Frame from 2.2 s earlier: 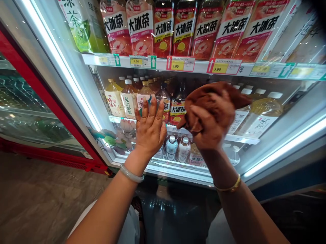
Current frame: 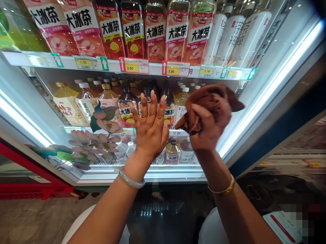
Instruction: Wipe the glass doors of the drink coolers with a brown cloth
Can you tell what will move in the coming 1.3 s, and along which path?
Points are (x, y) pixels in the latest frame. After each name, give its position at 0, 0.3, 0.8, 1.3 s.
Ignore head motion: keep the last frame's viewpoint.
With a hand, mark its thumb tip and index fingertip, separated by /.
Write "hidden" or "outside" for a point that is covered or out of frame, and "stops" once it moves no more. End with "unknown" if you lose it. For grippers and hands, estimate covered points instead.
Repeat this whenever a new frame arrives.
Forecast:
brown cloth: (210, 105) (215, 107) (244, 106) (226, 122)
left hand: (165, 124)/(165, 98) (173, 123)/(175, 97) (184, 125)/(190, 98) (194, 133)/(203, 111)
right hand: (189, 117)/(193, 107) (197, 120)/(198, 110) (225, 114)/(233, 103) (210, 134)/(212, 127)

